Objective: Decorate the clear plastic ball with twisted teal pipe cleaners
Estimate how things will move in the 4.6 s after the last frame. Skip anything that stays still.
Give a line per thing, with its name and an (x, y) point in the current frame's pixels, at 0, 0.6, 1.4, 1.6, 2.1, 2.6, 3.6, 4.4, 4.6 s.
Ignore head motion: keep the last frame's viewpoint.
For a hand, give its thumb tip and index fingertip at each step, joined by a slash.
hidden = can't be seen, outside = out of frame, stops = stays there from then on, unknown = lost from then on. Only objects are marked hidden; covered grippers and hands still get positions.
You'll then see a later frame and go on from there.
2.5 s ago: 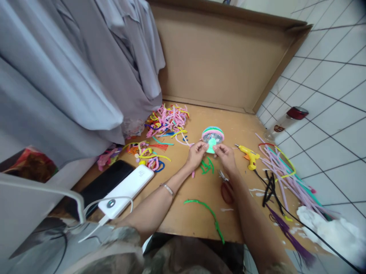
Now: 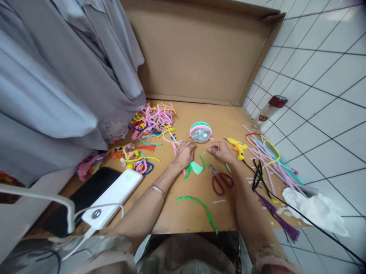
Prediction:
red-handled scissors: (218, 178) (218, 178) (214, 172) (214, 171) (210, 155) (207, 160) (212, 152) stops
left hand: (194, 148)/(198, 149) (196, 150)/(198, 153) (200, 157)/(202, 156) (198, 154)/(201, 153) (202, 147)/(204, 145) (202, 145)/(199, 150) (206, 148)/(202, 153) (205, 147)/(204, 152) (203, 147)/(200, 152)
right hand: (207, 151)/(207, 154) (202, 153)/(202, 155) (215, 175)/(216, 172) (217, 174)/(216, 174) (208, 152)/(208, 152) (205, 157)/(199, 156) (211, 152)/(209, 153) stops

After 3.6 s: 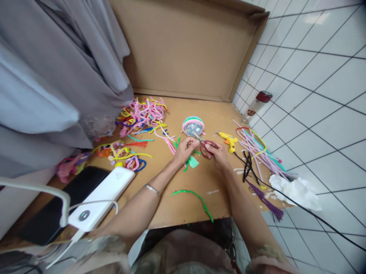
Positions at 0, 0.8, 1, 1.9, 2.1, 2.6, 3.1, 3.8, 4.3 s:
small mint green sheet: (193, 162) (193, 162) (193, 162) (193, 162) (191, 161) (193, 166) (205, 148) hidden hidden
red-handled scissors: (205, 145) (204, 148) (205, 147) (206, 147) (212, 150) stops
bunch of short green pipe cleaners: (186, 162) (186, 162) (186, 162) (183, 155) (184, 157) (181, 157) (168, 149) stops
short pink pipe cleaners: (171, 147) (171, 147) (171, 147) (180, 160) (180, 162) (176, 163) (162, 152) stops
left hand: (199, 141)/(195, 147) (198, 141)/(197, 146) (197, 141)/(193, 146) (182, 140)/(181, 139) (185, 147)/(183, 144) (172, 144)/(177, 140) (196, 154)/(196, 153) (177, 145)/(182, 142) (181, 144)/(185, 145)
right hand: (205, 145)/(202, 146) (203, 147)/(202, 149) (204, 146)/(203, 147) (200, 152)/(203, 151) (192, 162)/(194, 161) (198, 167)/(193, 162) (205, 149)/(206, 147) (195, 154)/(195, 154) (194, 152)/(194, 154)

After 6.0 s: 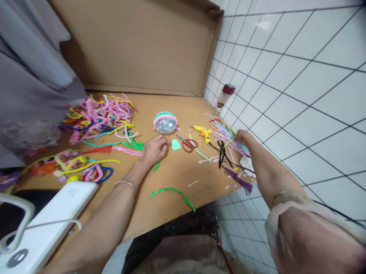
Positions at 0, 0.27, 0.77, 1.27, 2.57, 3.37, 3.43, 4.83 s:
pair of teal pipe cleaners: (233, 135) (235, 129) (240, 128) (238, 131) (253, 107) (267, 103) (265, 102) (157, 141)
left hand: (164, 145)/(169, 146) (164, 145)/(169, 146) (164, 144)/(169, 146) (164, 144)/(168, 146) (164, 143)/(169, 145) (163, 143)/(168, 144) (163, 143)/(168, 144) (139, 122)/(143, 123)
right hand: (235, 143)/(235, 140) (238, 135)/(240, 131) (241, 133)/(241, 132) (235, 138)/(239, 136) (262, 105)/(265, 108) (266, 106)/(267, 105) (265, 106)/(265, 105) (168, 146)/(174, 153)

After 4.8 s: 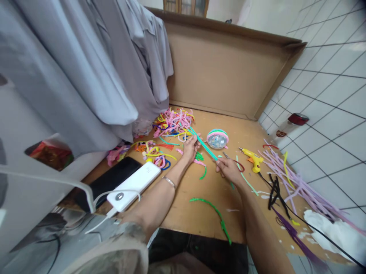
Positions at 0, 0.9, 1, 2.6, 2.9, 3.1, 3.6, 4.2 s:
pair of teal pipe cleaners: (210, 154) (214, 148) (214, 149) (215, 150) (216, 148) (218, 149) (221, 146) (224, 146)
left hand: (198, 134)/(200, 136) (193, 132)/(192, 130) (192, 131)/(192, 130) (188, 134)/(192, 130) (189, 133)/(191, 131) (188, 133)/(190, 131) (189, 135)/(190, 130) (217, 149)/(220, 143)

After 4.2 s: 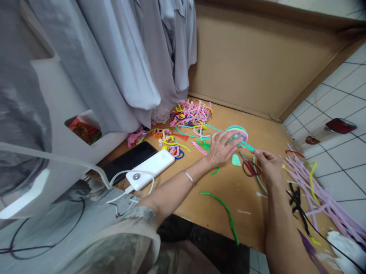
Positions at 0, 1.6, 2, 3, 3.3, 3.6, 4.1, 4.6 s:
pair of teal pipe cleaners: (244, 145) (245, 146) (243, 146) (242, 145) (240, 143) (238, 143) (238, 160) (237, 177)
pale green pipe cleaner: (259, 180) (261, 184) (249, 181) (221, 172) (219, 173) (217, 175) (262, 136) (227, 147)
left hand: (236, 147)/(240, 141) (230, 147)/(232, 145) (229, 147)/(232, 145) (229, 147)/(231, 145) (228, 145)/(230, 144) (228, 145)/(230, 144) (238, 163)/(236, 161) (233, 173)/(231, 174)
right hand: (254, 151)/(252, 153) (245, 160)/(244, 161) unknown

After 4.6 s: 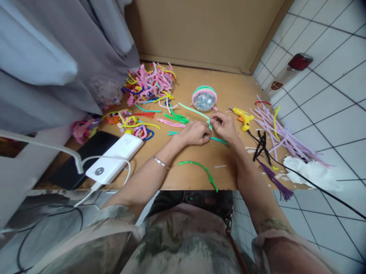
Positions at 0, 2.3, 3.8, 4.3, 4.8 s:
pale green pipe cleaner: (196, 111) (217, 56) (199, 80) (199, 79) (195, 82)
left hand: (208, 137)/(208, 138) (111, 65)/(114, 70) unknown
right hand: (212, 121)/(209, 120) (223, 88)/(221, 88) (211, 99)/(209, 99) stops

